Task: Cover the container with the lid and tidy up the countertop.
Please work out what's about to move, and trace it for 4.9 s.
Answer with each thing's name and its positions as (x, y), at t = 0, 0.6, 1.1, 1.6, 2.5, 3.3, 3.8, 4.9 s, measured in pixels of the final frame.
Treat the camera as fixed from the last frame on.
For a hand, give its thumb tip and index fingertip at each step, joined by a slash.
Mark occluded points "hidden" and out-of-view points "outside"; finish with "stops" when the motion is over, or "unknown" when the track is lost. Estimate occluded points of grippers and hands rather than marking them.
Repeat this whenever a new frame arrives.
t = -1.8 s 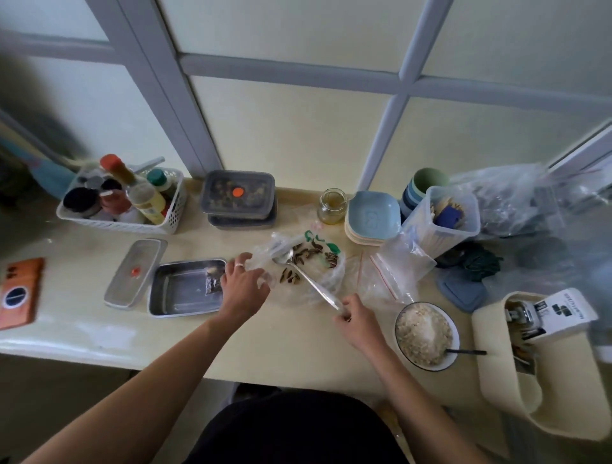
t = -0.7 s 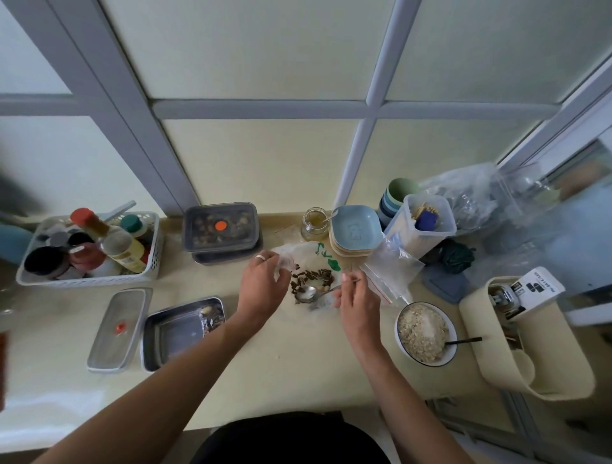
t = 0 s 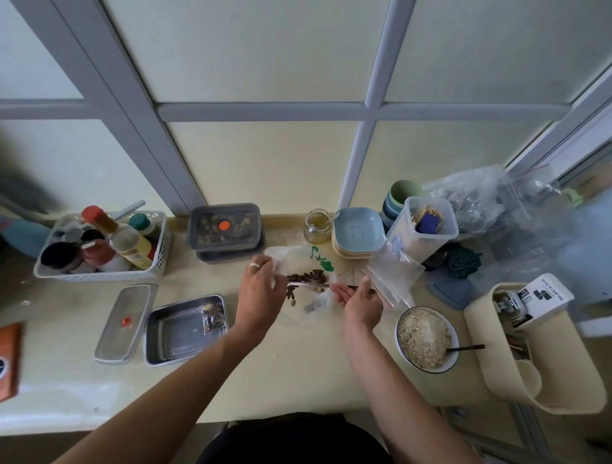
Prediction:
long metal spoon: (318, 284) (314, 297) (324, 291) (326, 286) (335, 282) (337, 299) (346, 300) (342, 299)
thin plastic bag with green print: (304, 282) (297, 296) (293, 291) (297, 301) (302, 312) (305, 321) (293, 318) (293, 318)
dried brown spices: (306, 281) (302, 282) (303, 280) (304, 292) (314, 286) (310, 294) (314, 296) (308, 300)
left hand: (275, 271)/(275, 279) (274, 302)/(269, 318) (262, 302)/(262, 313) (310, 268)/(308, 266) (302, 276)/(295, 277) (282, 307)/(286, 301) (302, 314)/(292, 301) (309, 321)/(297, 295)
right hand: (369, 279)/(353, 283) (348, 276)/(339, 288) (362, 270)/(351, 282) (353, 273)/(351, 283) (361, 271)/(357, 276) (363, 293)/(356, 296) (381, 290)/(373, 296) (378, 283)/(370, 290)

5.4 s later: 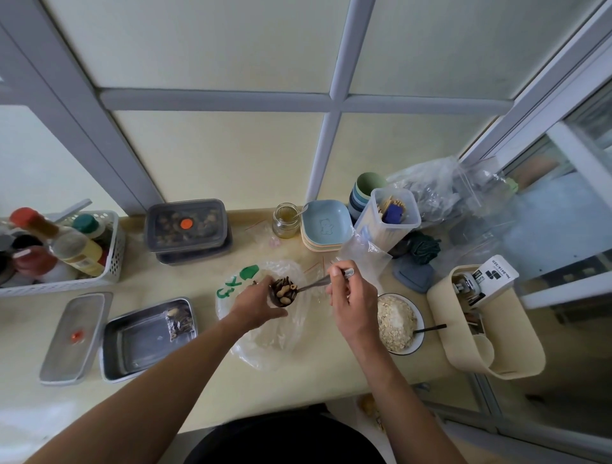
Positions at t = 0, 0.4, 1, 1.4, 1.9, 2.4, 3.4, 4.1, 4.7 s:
long metal spoon: (312, 285) (297, 280) (288, 279) (280, 284) (284, 285) (286, 289) (312, 294) (288, 316) (301, 293)
small clear zip pouch: (272, 298) (273, 290) (270, 285) (268, 287) (270, 285) (269, 286) (259, 288) hidden hidden
dried brown spices: (283, 291) (279, 278) (272, 274) (269, 277) (272, 275) (269, 280) hidden (271, 284) (272, 287)
left hand: (288, 314)/(274, 288) (291, 307)/(271, 270) (283, 297)/(262, 265) (280, 299)/(260, 262) (278, 296)/(262, 258) (280, 293)/(261, 258) (262, 296)/(256, 267) (246, 287)/(247, 278) (249, 283)/(249, 273)
right hand: (337, 267)/(332, 273) (317, 276)/(311, 279) (302, 284)/(298, 284) (297, 290)/(291, 289) (300, 301)/(295, 295) (304, 310)/(298, 304) (344, 284)/(340, 289) (327, 295)/(320, 307) (333, 279)/(328, 287)

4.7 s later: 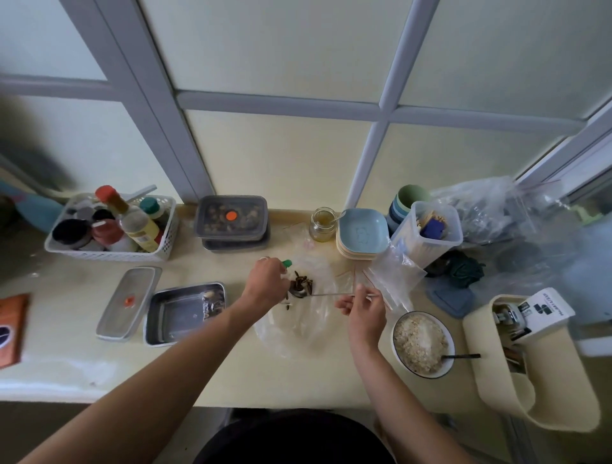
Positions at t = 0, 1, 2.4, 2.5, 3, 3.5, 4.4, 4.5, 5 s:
long metal spoon: (327, 295) (334, 295) (324, 278) (319, 278) (308, 276) (304, 275) (322, 309) stops
thin plastic bag with green print: (296, 306) (292, 297) (292, 297) (292, 297) (292, 297) (292, 297) (292, 297) (295, 294) (297, 289)
small clear zip pouch: hidden hidden (289, 289) (291, 287) (290, 287) (289, 286) (273, 281) stops
dried brown spices: (300, 285) (301, 292) (305, 276) (304, 276) (297, 270) (290, 274) (297, 286) stops
left hand: (279, 277)/(281, 269) (271, 306)/(281, 294) (292, 297)/(284, 272) (295, 292)/(284, 270) (295, 289)/(287, 275) (296, 288)/(288, 276) (277, 291)/(270, 279) (274, 288)/(267, 279) (277, 281)/(268, 275)
right hand: (362, 285)/(355, 293) (366, 287)/(356, 293) (346, 276)/(340, 279) (336, 282)/(330, 283) (320, 289)/(316, 286) (315, 294)/(312, 290) (363, 294)/(356, 308) (361, 296)/(353, 309) (360, 301)/(350, 311)

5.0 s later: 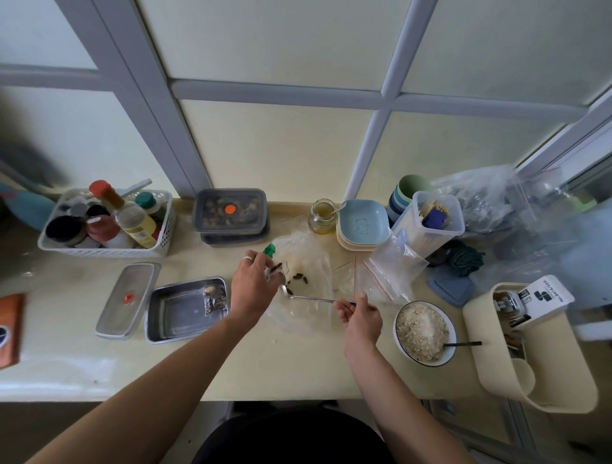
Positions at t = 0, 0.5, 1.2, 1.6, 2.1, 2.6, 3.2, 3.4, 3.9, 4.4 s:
long metal spoon: (320, 299) (329, 290) (332, 277) (328, 259) (334, 269) (359, 298) (359, 297) (359, 292) (335, 284) (314, 284)
thin plastic bag with green print: (298, 282) (297, 278) (299, 287) (292, 298) (298, 305) (304, 317) (282, 292) stops
small clear zip pouch: (274, 271) (266, 295) (295, 269) (290, 272) (312, 269) (323, 306) (292, 303) (289, 297) (287, 289) (289, 288)
dried brown spices: (297, 278) (302, 278) (304, 270) (310, 273) (308, 278) (319, 302) (307, 281) (306, 280) (304, 277) (294, 282)
left hand: (279, 274)/(270, 269) (266, 299)/(256, 295) (294, 272)/(291, 264) (290, 264)/(291, 258) (313, 255)/(309, 253) (322, 294)/(322, 291) (281, 307)/(288, 296) (285, 299)/(286, 287) (288, 291)/(289, 280) (299, 311)/(289, 273)
right hand: (363, 293)/(353, 302) (375, 281)/(367, 288) (343, 266)/(347, 276) (335, 261)/(340, 272) (348, 268)/(347, 274) (371, 298)/(366, 296) (376, 287)/(367, 292) (380, 280)/(369, 287) (361, 276)/(353, 281) (343, 277)/(340, 281)

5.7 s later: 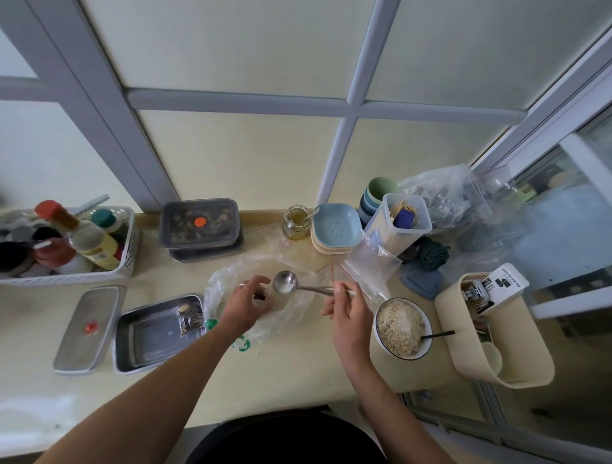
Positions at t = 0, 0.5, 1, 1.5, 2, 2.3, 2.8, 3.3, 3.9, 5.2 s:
long metal spoon: (312, 289) (264, 278) stops
small clear zip pouch: (260, 296) (260, 300) (268, 302) (274, 300) (283, 299) (286, 301) stops
dried brown spices: (260, 296) (260, 302) (269, 304) (276, 302) (283, 300) (287, 304) stops
left hand: (273, 306)/(268, 284) (275, 308)/(264, 297) (261, 301)/(265, 298) (271, 293)/(272, 292) (277, 313)/(279, 288) (282, 299)/(275, 305) (288, 297)/(291, 294) (291, 294)/(296, 295) (286, 284)/(291, 286) (288, 286)/(291, 295)
right hand: (340, 286)/(332, 290) (303, 322)/(302, 325) (273, 303)/(280, 302) (285, 304)/(285, 304) (292, 288)/(290, 296) (302, 280)/(296, 295) (301, 293)/(298, 301) (302, 289)/(297, 295) (297, 283)/(296, 288) (296, 284)/(294, 289)

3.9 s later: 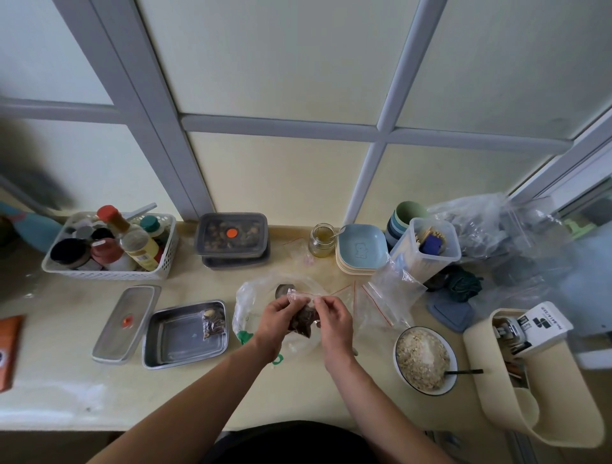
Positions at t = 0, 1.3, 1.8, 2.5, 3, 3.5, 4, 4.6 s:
small clear zip pouch: (303, 316) (305, 320) (304, 319) (304, 319) (306, 321) (307, 318) (317, 321) (292, 330)
dried brown spices: (303, 320) (305, 325) (304, 324) (304, 323) (306, 325) (307, 322) (317, 325) (293, 334)
left hand: (305, 299)/(310, 303) (307, 302)/(310, 311) (309, 301)/(308, 314) (307, 302)/(308, 312) (312, 303)/(312, 309) (307, 299)/(310, 305) (316, 302)/(318, 309) (287, 310)/(295, 316)
right hand: (317, 300)/(315, 304) (315, 301)/(313, 306) (316, 300)/(314, 306) (312, 302)/(314, 307) (316, 304)/(316, 308) (310, 299)/(313, 305) (321, 303)/(324, 306) (291, 308)/(296, 315)

